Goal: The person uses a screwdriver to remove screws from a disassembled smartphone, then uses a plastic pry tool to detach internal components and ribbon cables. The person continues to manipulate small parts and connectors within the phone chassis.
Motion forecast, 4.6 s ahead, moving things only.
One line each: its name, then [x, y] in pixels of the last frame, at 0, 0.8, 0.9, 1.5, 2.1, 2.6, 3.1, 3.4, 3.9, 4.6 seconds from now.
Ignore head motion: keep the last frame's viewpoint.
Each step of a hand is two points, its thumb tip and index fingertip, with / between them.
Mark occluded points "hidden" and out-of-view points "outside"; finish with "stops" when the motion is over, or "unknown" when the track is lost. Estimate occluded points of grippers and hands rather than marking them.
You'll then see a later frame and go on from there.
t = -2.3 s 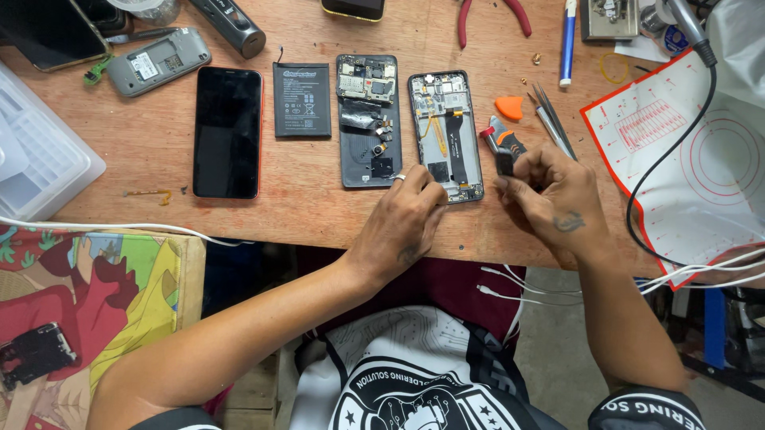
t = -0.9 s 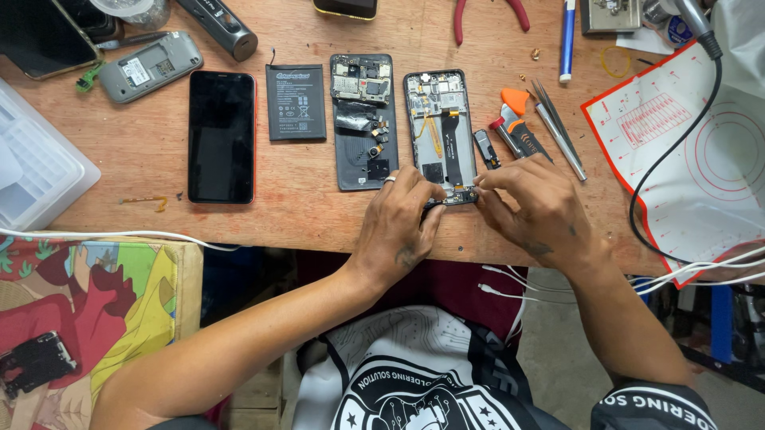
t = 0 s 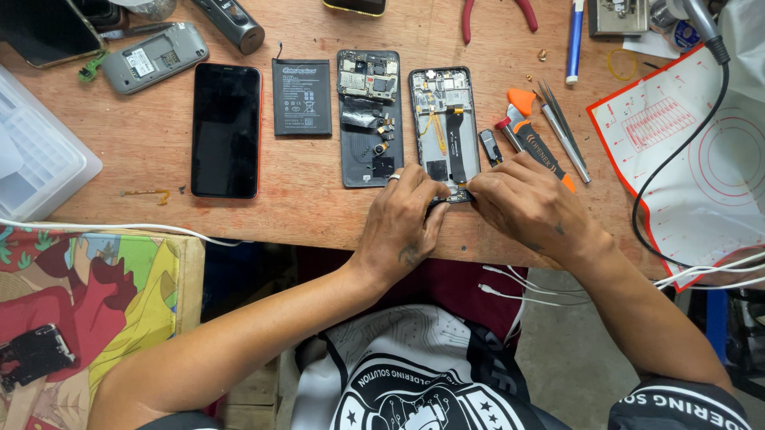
right hand: [472, 197]/[474, 186] [481, 190]/[491, 173] [480, 191]/[489, 175] [484, 183]/[494, 171] [492, 180]/[499, 171] [493, 190]/[476, 174] [467, 210]/[472, 179] [466, 210]/[473, 182] [471, 186]/[473, 172] [465, 130]/[466, 95]

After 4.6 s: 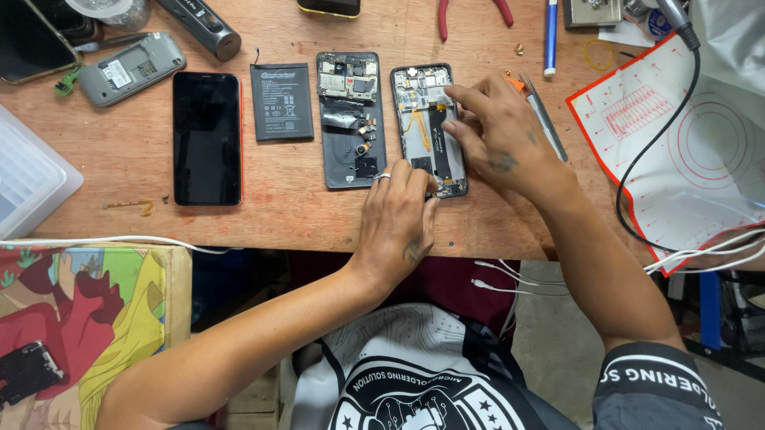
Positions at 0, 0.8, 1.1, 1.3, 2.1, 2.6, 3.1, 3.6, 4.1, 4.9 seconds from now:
black flex ribbon cable: [439, 143] [440, 141] [440, 141] [437, 140] [436, 141] [455, 142] [452, 166] [422, 170] [305, 163] [296, 174]
left hand: [433, 201]/[429, 189] [434, 201]/[430, 188] [433, 201]/[428, 190] [432, 201]/[427, 190] [431, 200]/[425, 189] [437, 195]/[429, 182] [464, 201]/[453, 144] [431, 184]/[420, 161] [317, 169]/[298, 161] [444, 209]/[433, 194]
right hand: [448, 125]/[446, 90] [461, 152]/[487, 131] [455, 193]/[458, 176] [450, 188]/[449, 168] [456, 201]/[440, 177] [497, 153]/[528, 106] [497, 169]/[495, 128] [491, 168]/[497, 139] [458, 200]/[461, 188] [460, 204]/[461, 183]

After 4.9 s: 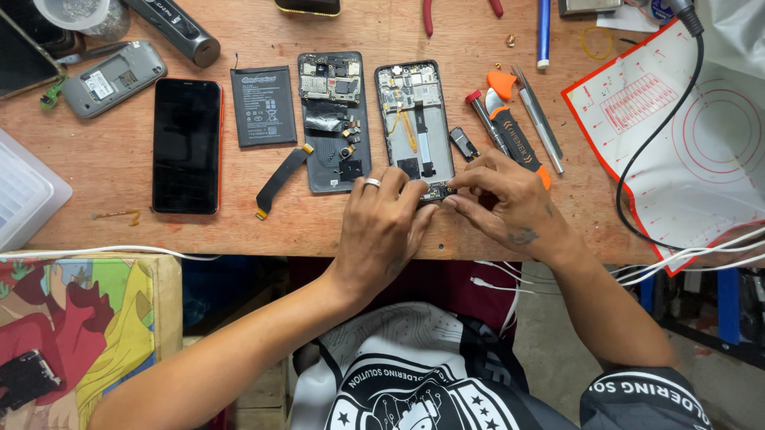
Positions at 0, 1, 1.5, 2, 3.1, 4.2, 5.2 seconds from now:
orange and black pry tool: [516, 141] [508, 141] [511, 151] [527, 162] [477, 140] [460, 168] [449, 138]
left hand: [433, 208]/[420, 194] [424, 197]/[414, 191] [424, 197]/[415, 185] [422, 198]/[417, 187] [428, 203]/[417, 187] [398, 210]/[419, 189] [408, 205]/[418, 189]
right hand: [449, 202]/[450, 182] [521, 154]/[537, 133] [513, 165]/[535, 150] [520, 166]/[537, 154] [453, 178]/[450, 165] [455, 188]/[458, 169] [444, 178]/[454, 164]

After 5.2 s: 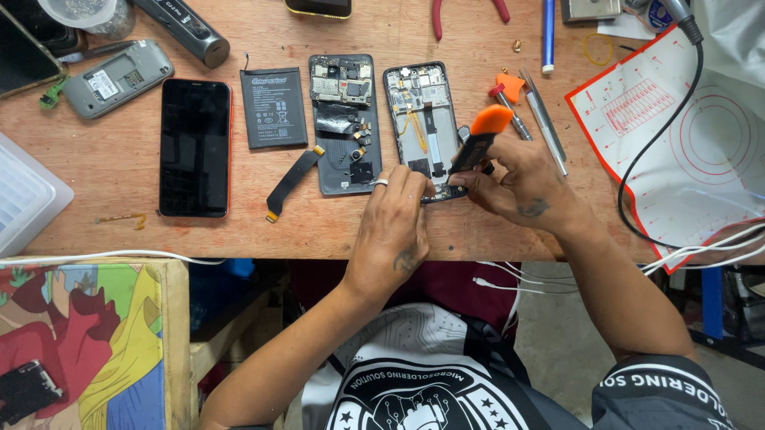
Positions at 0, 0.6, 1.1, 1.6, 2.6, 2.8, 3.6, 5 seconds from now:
orange and black pry tool: [476, 146] [473, 126] [441, 117] [445, 120] [452, 116] [453, 115] [462, 116] [549, 145]
left hand: [418, 209]/[428, 193] [419, 209]/[426, 195] [438, 209]/[429, 191] [435, 209]/[427, 193] [431, 195]/[427, 192] stops
right hand: [453, 182]/[463, 168] [452, 175]/[466, 162] [440, 165]/[445, 127] [446, 170]/[446, 137] [445, 168]/[450, 134] [445, 167]/[455, 138] [449, 165]/[453, 142] [496, 179]/[514, 166]

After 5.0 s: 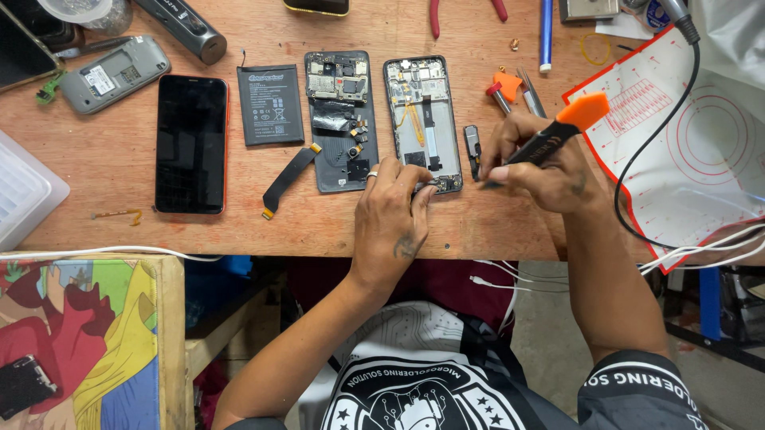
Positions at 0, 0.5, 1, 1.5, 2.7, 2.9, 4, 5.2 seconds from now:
orange and black pry tool: [547, 140] [475, 168] [471, 171] [452, 173] [458, 166] [457, 166] [448, 164] [523, 131]
right hand: [494, 174]/[512, 161] [451, 187]/[465, 158] [463, 181]/[453, 163] [472, 181]/[460, 164] [473, 179]/[456, 161] [472, 179]/[452, 161] [465, 175]/[447, 157] [479, 151]/[483, 139]

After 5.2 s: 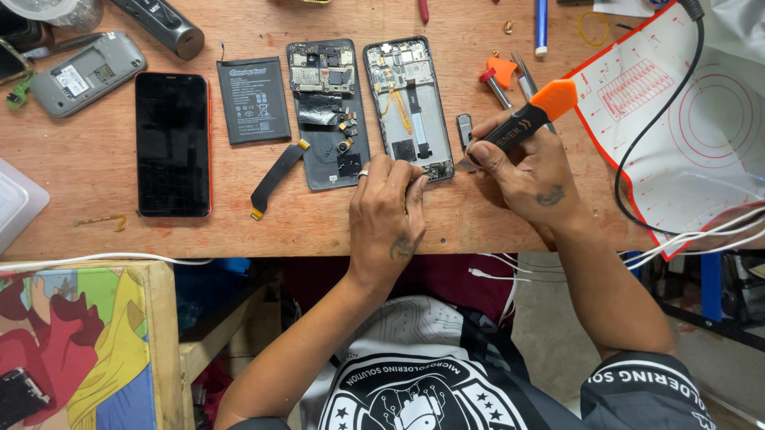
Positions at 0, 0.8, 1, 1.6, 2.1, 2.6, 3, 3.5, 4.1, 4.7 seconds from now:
orange and black pry tool: [519, 125] [505, 132] [499, 132] [469, 131] [498, 105] [506, 110] [506, 110] [507, 110] [516, 110] [508, 112]
right hand: [473, 146]/[478, 134] [461, 156]/[470, 143] [471, 158]/[468, 148] [445, 173]/[455, 141] [477, 134]/[477, 95] [485, 134]/[483, 90] [488, 133]/[482, 97] [489, 133]/[478, 103] [488, 141]/[497, 110] [478, 139]/[491, 118]

